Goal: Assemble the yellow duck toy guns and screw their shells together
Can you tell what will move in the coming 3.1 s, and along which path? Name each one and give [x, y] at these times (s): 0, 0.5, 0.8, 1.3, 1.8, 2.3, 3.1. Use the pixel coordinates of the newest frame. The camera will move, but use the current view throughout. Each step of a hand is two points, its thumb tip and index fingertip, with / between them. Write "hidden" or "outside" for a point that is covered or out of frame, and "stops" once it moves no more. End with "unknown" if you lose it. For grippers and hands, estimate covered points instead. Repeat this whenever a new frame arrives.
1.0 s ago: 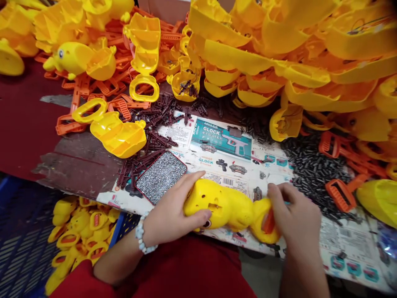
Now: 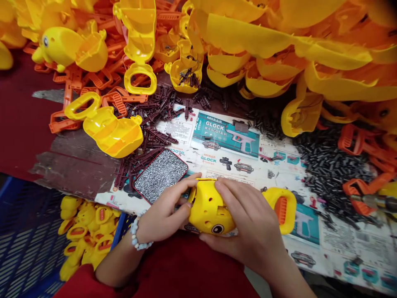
left hand: [190, 206]/[203, 183] [195, 202]/[202, 177] [200, 204]/[206, 176] [194, 214]/[207, 184] [197, 216]/[208, 184] [200, 224]/[206, 184] [208, 226]/[207, 179]
right hand: [203, 224]/[215, 186] [202, 223]/[213, 185] [201, 222]/[215, 187] [210, 231]/[220, 186] [207, 230]/[218, 189] [205, 225]/[216, 188] [208, 229]/[217, 193]

